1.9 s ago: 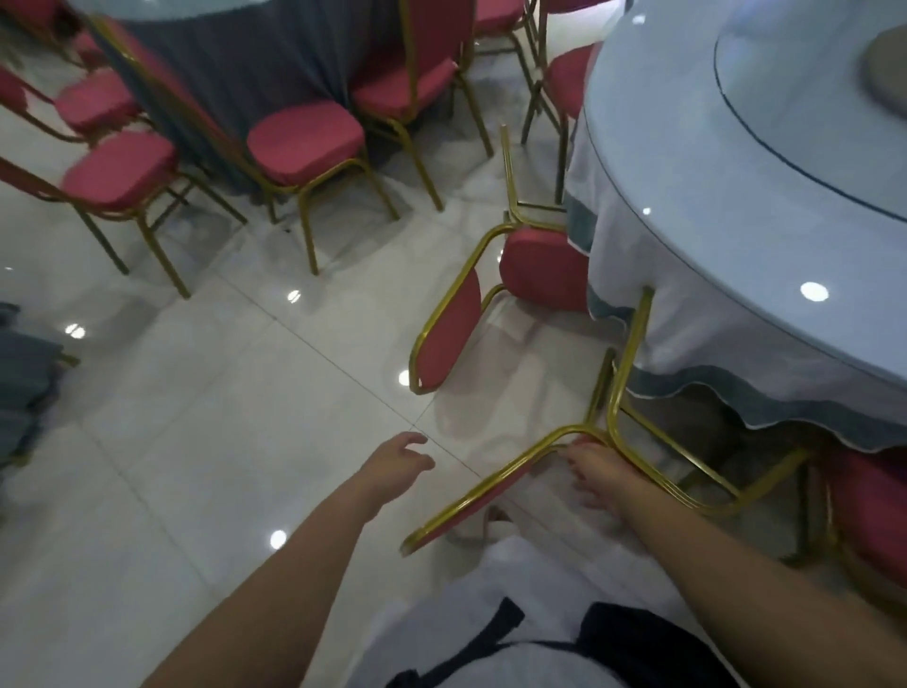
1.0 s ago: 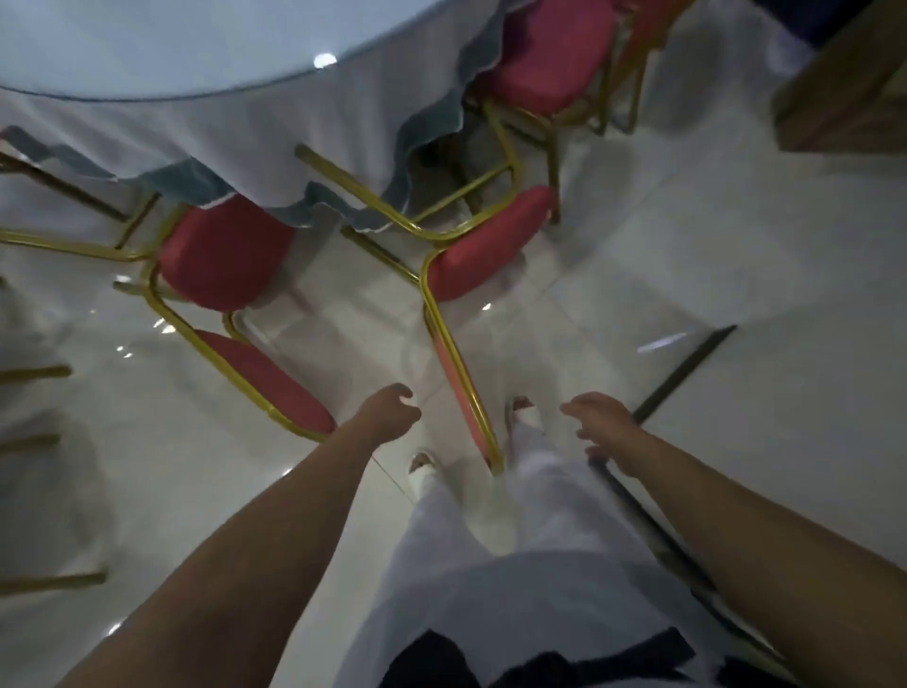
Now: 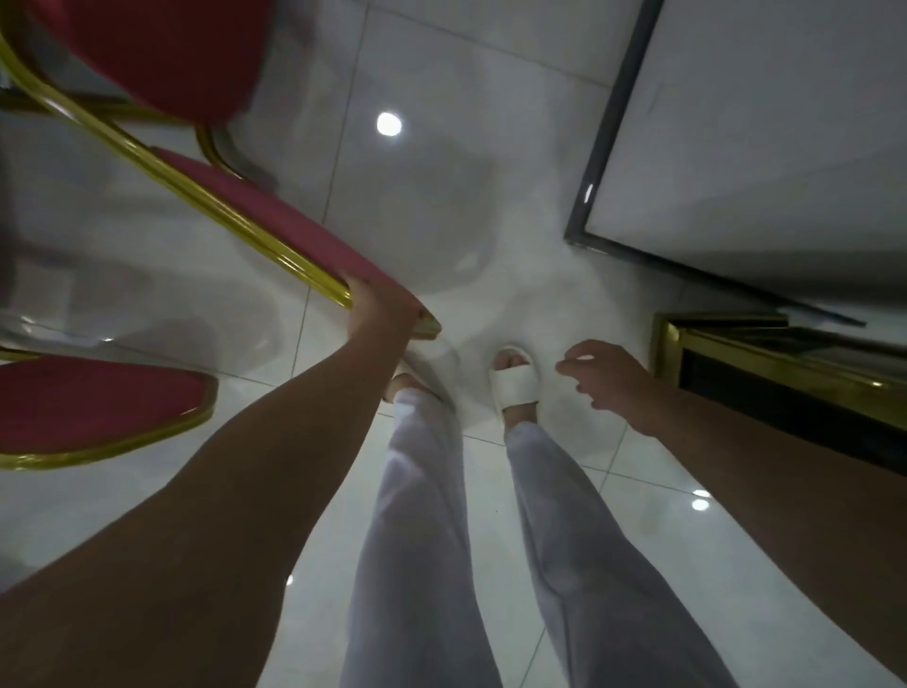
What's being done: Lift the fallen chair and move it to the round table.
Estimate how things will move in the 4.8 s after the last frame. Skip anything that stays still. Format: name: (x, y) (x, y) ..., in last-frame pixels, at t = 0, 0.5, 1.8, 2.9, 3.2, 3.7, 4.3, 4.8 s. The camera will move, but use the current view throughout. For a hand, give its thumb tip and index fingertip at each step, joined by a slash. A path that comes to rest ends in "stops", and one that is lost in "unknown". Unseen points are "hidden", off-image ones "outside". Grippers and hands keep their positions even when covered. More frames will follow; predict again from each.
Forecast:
red chair with gold frame: (156, 64) outside outside outside stops
red chair with gold frame: (92, 404) (92, 404) (92, 404) (92, 404) (92, 404) outside outside hidden
left hand: (378, 318)/(382, 293) (437, 352)/(458, 320) unknown
right hand: (554, 366)/(559, 363) (576, 444)/(606, 334) unknown

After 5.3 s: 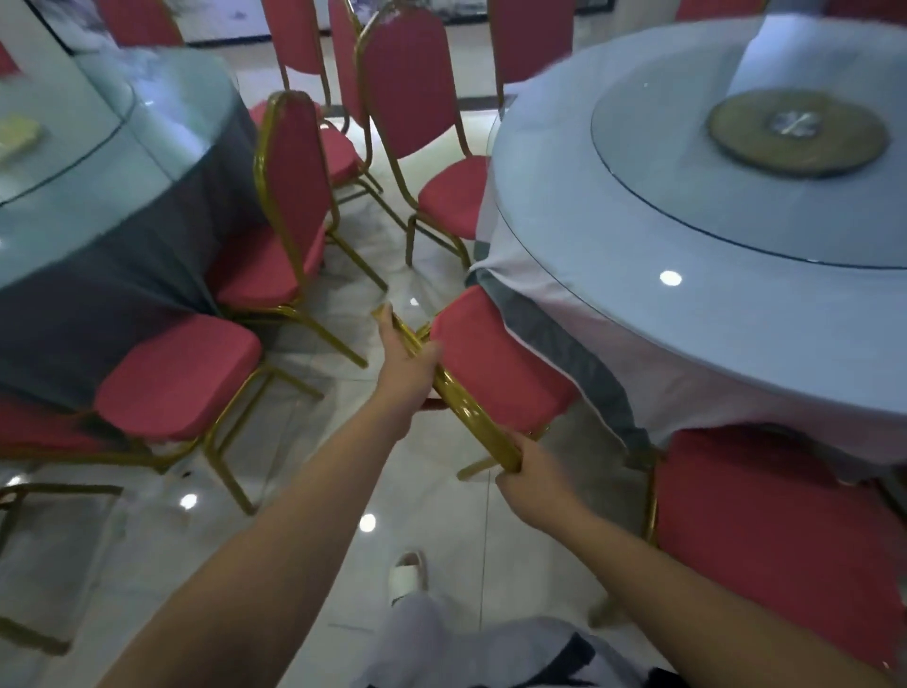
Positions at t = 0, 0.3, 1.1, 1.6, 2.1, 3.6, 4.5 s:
red chair with gold frame: (496, 366) (479, 357) (511, 345) stops
red chair with gold frame: (177, 379) (177, 379) (177, 379) (177, 379) (177, 379) (125, 414) (121, 371)
left hand: (443, 337)/(392, 299) (380, 287)/(349, 253) (257, 289)/(269, 285) (234, 288)/(245, 279) (112, 237)/(124, 226) outside outside
right hand: (500, 477)/(487, 431) (425, 420)/(416, 404) (272, 265)/(277, 241) (276, 245)/(275, 237) (139, 261)/(141, 254) (26, 406)/outside (49, 337)/(39, 310)

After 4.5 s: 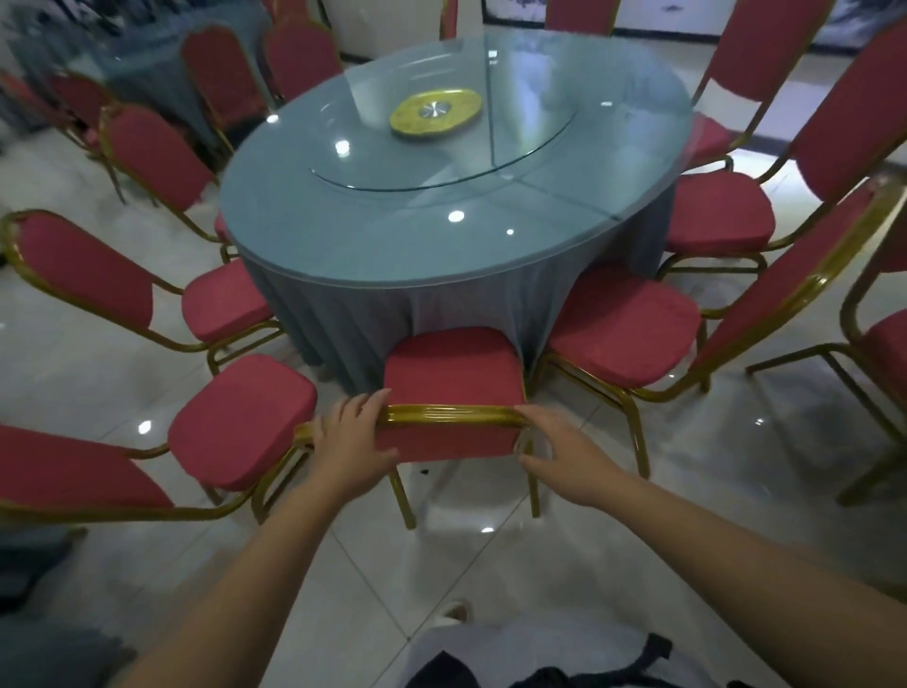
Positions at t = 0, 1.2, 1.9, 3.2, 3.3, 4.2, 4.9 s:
red chair with gold frame: (624, 329) (629, 318) (624, 325) (615, 317) (619, 311) (591, 332) (591, 332)
left hand: (402, 448)/(387, 390) (860, 266)/(827, 236) (842, 294)/(800, 266) (808, 278)/(772, 261) (835, 254)/(764, 254) (476, 482)/(444, 472) (109, 630)/(71, 620)
right hand: (518, 455)/(512, 405) (875, 260)/(877, 201) (883, 223)/(837, 232) (871, 199)/(802, 196) (890, 177)/(807, 199) (490, 385)/(462, 380) (128, 535)/(113, 524)

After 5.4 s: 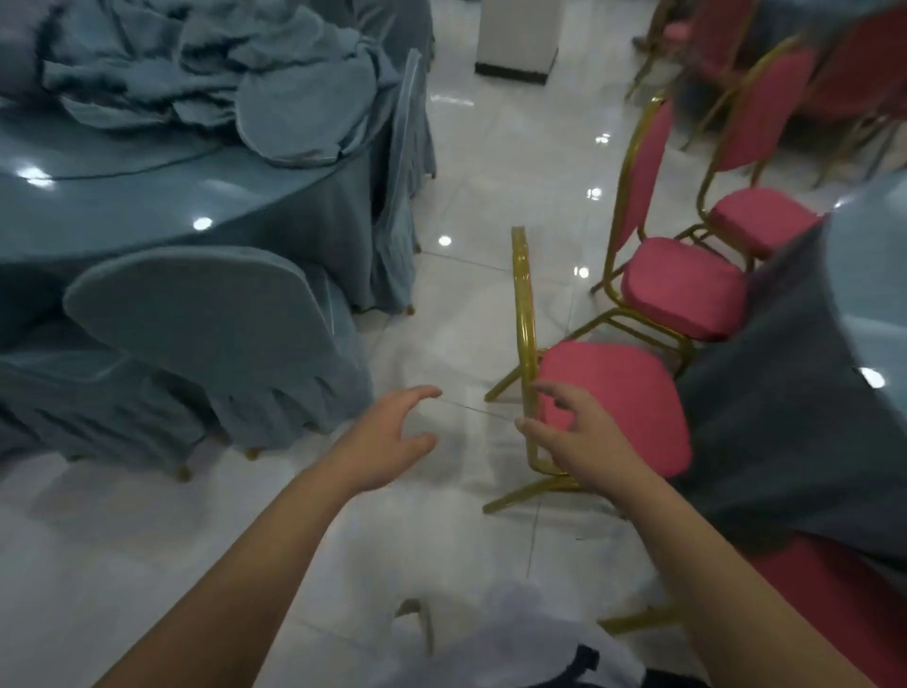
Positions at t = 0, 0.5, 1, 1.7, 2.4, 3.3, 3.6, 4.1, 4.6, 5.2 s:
red chair with gold frame: (616, 404) (616, 404) (601, 404) (653, 429) (696, 424) stops
red chair with gold frame: (680, 284) (680, 284) (680, 284) (680, 284) (680, 284) (680, 284) (680, 284) (674, 280) (692, 285) (708, 268)
left hand: (433, 434)/(440, 389) (487, 272)/(508, 229) (502, 252)/(535, 239) (580, 277)/(585, 287) (643, 276)/(664, 285) (589, 151)/(613, 137) (609, 133)/(635, 107) (649, 118)/(676, 113) (682, 118)/(689, 122) (686, 98)/(729, 90)
right hand: (517, 419)/(522, 382) (508, 290)/(551, 266) (510, 289)/(516, 254) (599, 348)/(596, 354) (670, 339)/(678, 349) (605, 159)/(632, 165) (617, 139)/(655, 147) (624, 126)/(655, 128) (649, 135)/(671, 131) (695, 74)/(715, 83)

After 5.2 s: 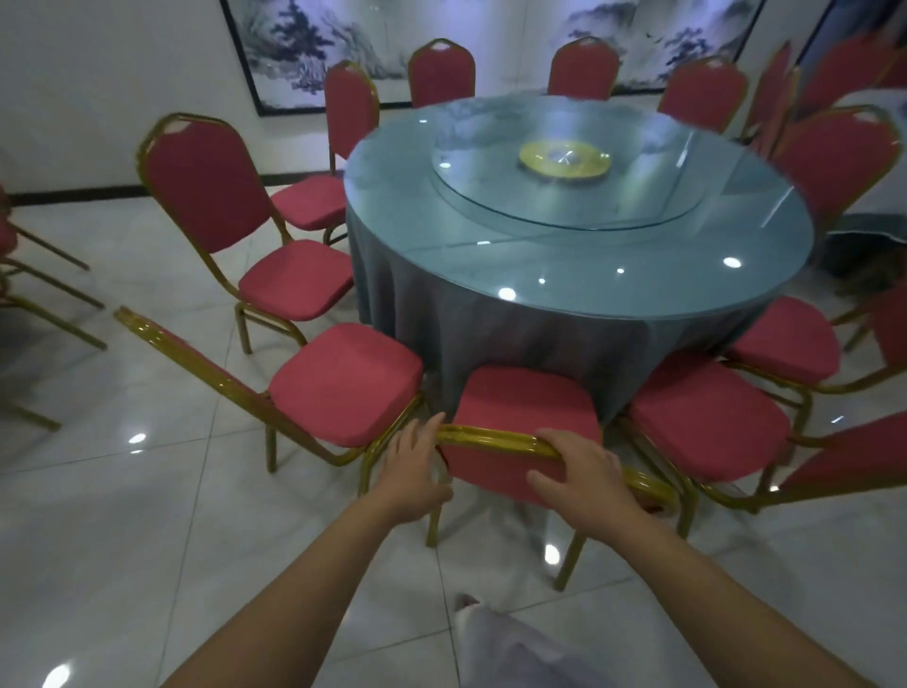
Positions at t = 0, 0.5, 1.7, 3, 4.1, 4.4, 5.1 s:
red chair with gold frame: (347, 383) (347, 383) (352, 372) (362, 338) stops
red chair with gold frame: (295, 278) (295, 278) (295, 278) (295, 278) (303, 276) (295, 271) (258, 273)
left hand: (451, 489)/(436, 412) (222, 391)/(206, 347) (176, 330)/(186, 298) (117, 240)/(121, 208) (152, 132)/(165, 102) (179, 132)/(199, 115) (104, 157)/(119, 162)
right hand: (527, 468)/(535, 428) (300, 409)/(312, 377) (221, 380)/(223, 377) (140, 231)/(184, 220) (151, 151)/(181, 143) (140, 154)/(171, 145) (90, 175)/(110, 182)

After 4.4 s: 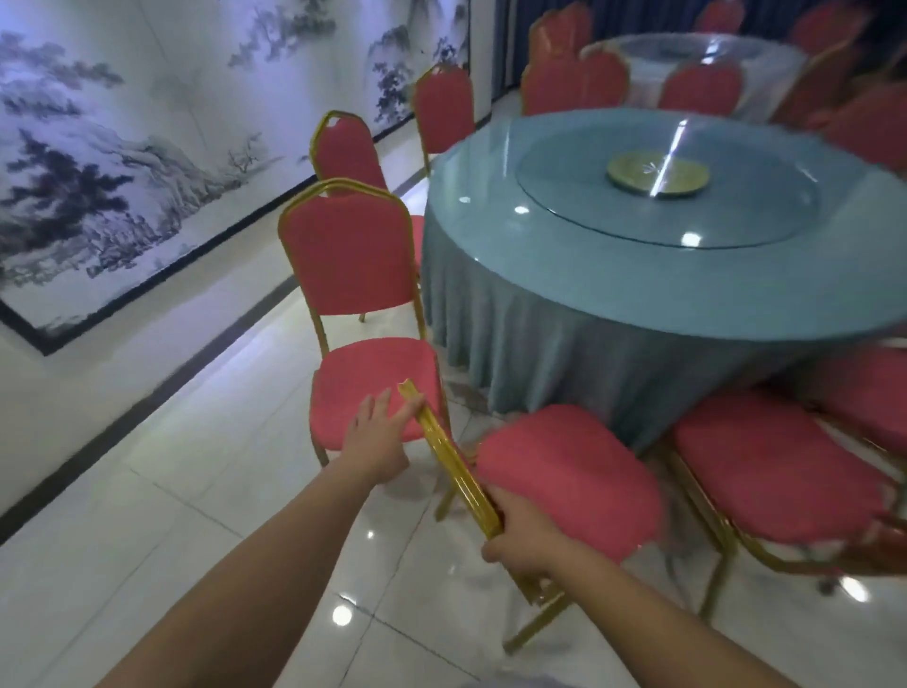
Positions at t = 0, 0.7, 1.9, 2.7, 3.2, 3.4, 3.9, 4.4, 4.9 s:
red chair with gold frame: (567, 479) (541, 532) (550, 433) stops
red chair with gold frame: (371, 380) (371, 380) (371, 380) (371, 380) (375, 368) (352, 364) (273, 320) (270, 291) (322, 255)
left hand: (397, 455)/(424, 392) (448, 656)/(474, 622) (442, 423)/(442, 373) (217, 291)/(220, 269) (165, 238)/(172, 222) (165, 237)/(179, 223) (196, 230)/(220, 206) (188, 254)/(195, 250) (274, 243)/(287, 244)
right hand: (485, 558)/(469, 484) outside/(589, 670) (500, 390)/(525, 372) (271, 275)/(309, 265) (285, 194)/(316, 217) (288, 209)/(322, 216) (137, 261)/(186, 234) (155, 311)/(177, 280) (303, 293)/(294, 283)

